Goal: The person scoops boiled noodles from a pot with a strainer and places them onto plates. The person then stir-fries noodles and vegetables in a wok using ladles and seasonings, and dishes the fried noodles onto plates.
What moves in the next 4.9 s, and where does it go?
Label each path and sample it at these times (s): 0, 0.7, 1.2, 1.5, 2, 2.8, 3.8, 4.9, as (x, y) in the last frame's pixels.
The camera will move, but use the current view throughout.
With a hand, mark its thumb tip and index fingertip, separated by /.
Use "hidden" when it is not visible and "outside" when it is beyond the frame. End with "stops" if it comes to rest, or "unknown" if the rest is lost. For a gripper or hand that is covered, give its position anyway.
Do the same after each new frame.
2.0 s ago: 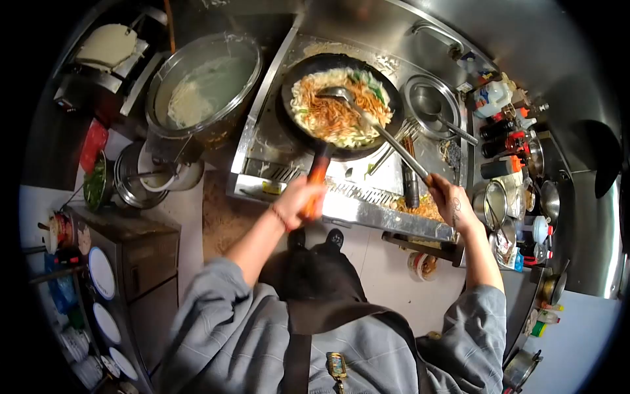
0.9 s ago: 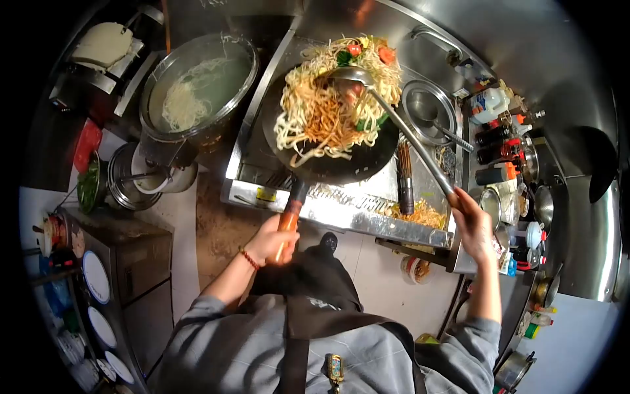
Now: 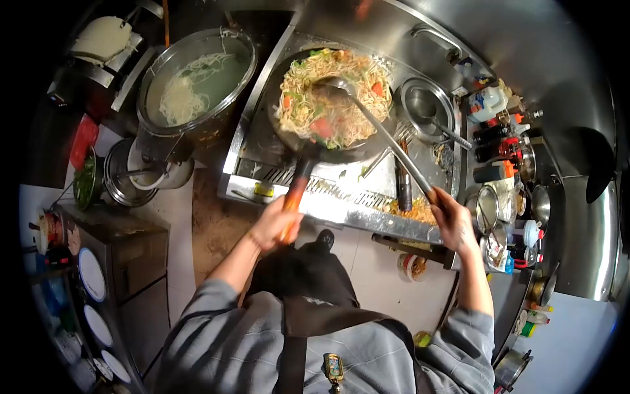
black wok with orange handle, holding noodles: (330, 108) (332, 93) (325, 115) (326, 108) (333, 95) (322, 102) (324, 108) (331, 87)
long steel ladle with wooden grip: (388, 139) (378, 137) (382, 150) (436, 136) (366, 132) (398, 125) (389, 167) (351, 154)
left hand: (303, 212)/(299, 207) (324, 182)/(319, 178) (307, 200)/(304, 199) (310, 197)/(308, 193) (325, 184)/(321, 178) (313, 190)/(307, 188) (312, 200)/(309, 194) (321, 182)/(315, 176)
right hand: (439, 208)/(440, 191) (381, 210)/(387, 195) (427, 220)/(428, 206) (463, 238)/(464, 219) (377, 211)/(384, 196) (433, 212)/(436, 194) (437, 235)/(436, 212) (352, 203)/(355, 190)

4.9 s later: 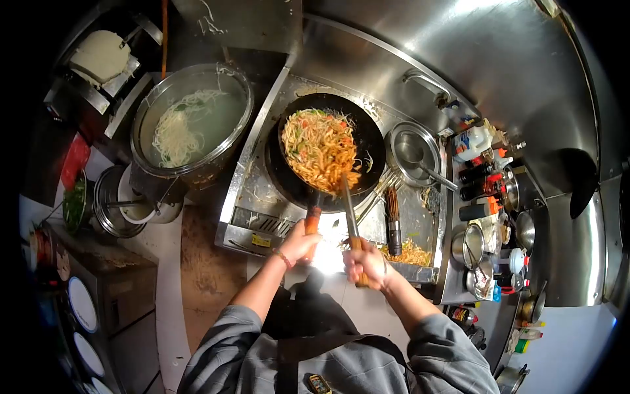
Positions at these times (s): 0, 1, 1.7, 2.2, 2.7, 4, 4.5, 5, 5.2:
black wok with orange handle, holding noodles: (330, 143) (333, 146) (328, 177) (334, 151) (331, 159) (330, 172) (333, 156) (332, 145) (331, 144)
long steel ladle with wooden grip: (348, 212) (394, 177) (380, 196) (349, 202) (350, 217) (393, 214) (404, 167) (383, 186) (352, 204)
left hand: (319, 237)/(314, 231) (318, 237)/(313, 230) (305, 278)/(304, 269) (321, 239)/(316, 233) (320, 251)/(315, 244) (312, 260)/(310, 251) (326, 242)/(321, 237) (323, 239)/(317, 232) (323, 239)/(317, 230)
right hand: (351, 258)/(353, 244) (414, 236)/(412, 221) (426, 251)/(424, 228) (387, 258)/(386, 246) (385, 282)/(384, 259) (437, 266)/(435, 247) (433, 230)/(430, 212) (401, 243)/(401, 226) (368, 251)/(360, 242)

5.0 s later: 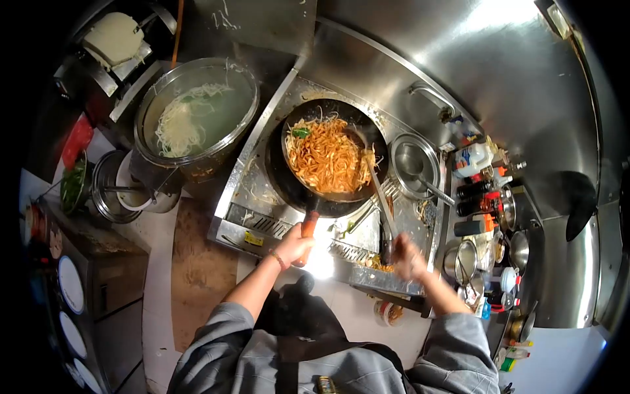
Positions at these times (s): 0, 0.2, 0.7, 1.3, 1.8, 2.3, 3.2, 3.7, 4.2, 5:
black wok with orange handle, holding noodles: (333, 150) (331, 149) (333, 149) (328, 184) (332, 166) (336, 153) (329, 178) (330, 167) (331, 148) (333, 148)
long steel ladle with wooden grip: (380, 195) (347, 209) (390, 211) (375, 229) (379, 177) (368, 181) (389, 244) (411, 187) (380, 212) (380, 217)
left hand: (315, 242)/(310, 235) (316, 242)/(310, 233) (318, 241)/(313, 235) (310, 267)/(309, 266) (317, 246)/(312, 240) (319, 243)/(315, 236) (309, 265)/(305, 259) (310, 254)/(305, 246) (315, 242)/(309, 233) (314, 241)/(310, 232)
right hand: (393, 252)/(395, 236) (359, 258)/(352, 248) (407, 272)/(404, 259) (418, 291)/(417, 278) (399, 250)/(402, 238) (373, 234)/(377, 222) (427, 296)/(427, 277) (433, 264)/(436, 244) (381, 252)/(380, 251) (413, 273)/(401, 266)

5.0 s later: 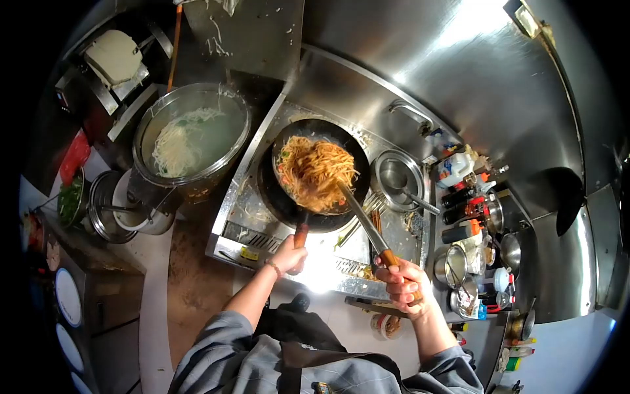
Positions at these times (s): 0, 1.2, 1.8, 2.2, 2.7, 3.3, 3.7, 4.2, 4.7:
black wok with orange handle, holding noodles: (320, 165) (315, 191) (322, 174) (321, 168) (313, 188) (318, 181) (321, 171) (315, 186) (317, 190)
long steel ladle with wooden grip: (362, 219) (358, 240) (359, 185) (379, 215) (370, 248) (368, 186) (381, 231) (351, 254) (391, 212)
left hand: (306, 252)/(302, 244) (299, 272)/(297, 269) (307, 251)/(302, 247) (305, 251)/(300, 244) (292, 284)/(293, 268) (310, 258)/(305, 255) (307, 253)/(303, 246) (302, 274)/(299, 268) (291, 287)/(292, 274)
right hand: (396, 266)/(385, 261) (403, 296)/(399, 273) (388, 249)/(388, 235) (397, 276)/(399, 259) (412, 306)/(411, 287) (398, 258)/(401, 237) (415, 281)/(414, 268) (390, 315)/(390, 296) (423, 282)/(426, 260)

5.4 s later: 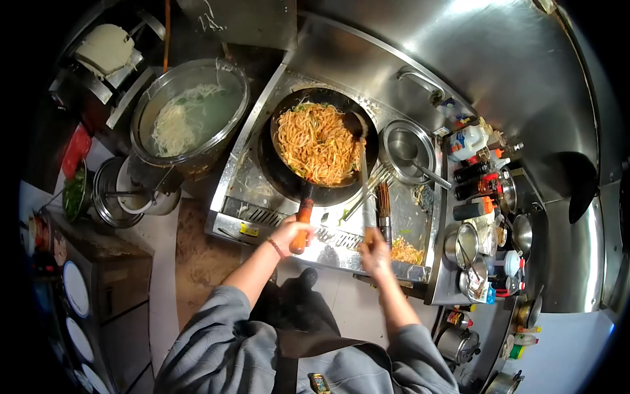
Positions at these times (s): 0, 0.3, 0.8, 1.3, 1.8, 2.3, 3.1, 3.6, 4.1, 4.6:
black wok with orange handle, holding noodles: (323, 140) (318, 145) (314, 162) (321, 138) (321, 138) (314, 161) (323, 140) (318, 150) (322, 145) (312, 158)
long steel ladle with wooden grip: (364, 179) (353, 226) (397, 187) (346, 200) (338, 200) (378, 184) (344, 171) (358, 205) (376, 167) (372, 239)
left hand: (312, 226)/(310, 222) (306, 242)/(304, 234) (291, 270)/(291, 254) (311, 226)/(306, 222) (312, 232)/(309, 227) (297, 271)/(295, 258) (316, 229)/(311, 224) (304, 239)/(299, 237) (314, 227)/(310, 226) (292, 253)/(291, 245)
right hand: (362, 251)/(372, 232) (378, 298)/(383, 276) (419, 265)/(420, 252) (380, 262)/(380, 249) (360, 271)/(364, 250) (422, 250)/(424, 230) (352, 233)/(359, 221) (403, 265)/(403, 243) (384, 238)/(392, 220) (413, 291)/(414, 273)

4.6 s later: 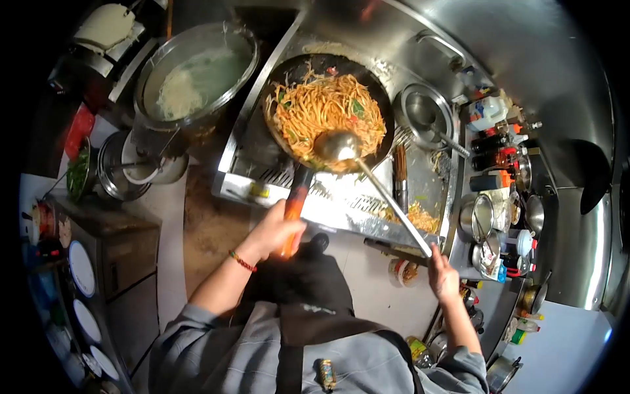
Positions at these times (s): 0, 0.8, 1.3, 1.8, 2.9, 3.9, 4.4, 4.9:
black wok with orange handle, holding noodles: (328, 114) (338, 97) (338, 96) (338, 96) (278, 137) (118, 338) stops
long steel ladle with wooden grip: (390, 201) (400, 148) (400, 137) (388, 122) (300, 209) (114, 344) (107, 318) (115, 354)
left hand: (306, 212)/(304, 203) (308, 191)/(311, 195) (295, 219)/(289, 213) (294, 227)/(297, 237) (287, 287)/(286, 277) (163, 384)/(159, 378) (158, 384)/(157, 379) (157, 381)/(157, 377)
right hand: (430, 260)/(432, 240) (403, 231)/(406, 214) (411, 204)/(410, 201) (424, 185)/(426, 164) (270, 271)/(265, 269) (161, 388)/(161, 385) (126, 312)/(116, 303) (130, 360)/(129, 357)

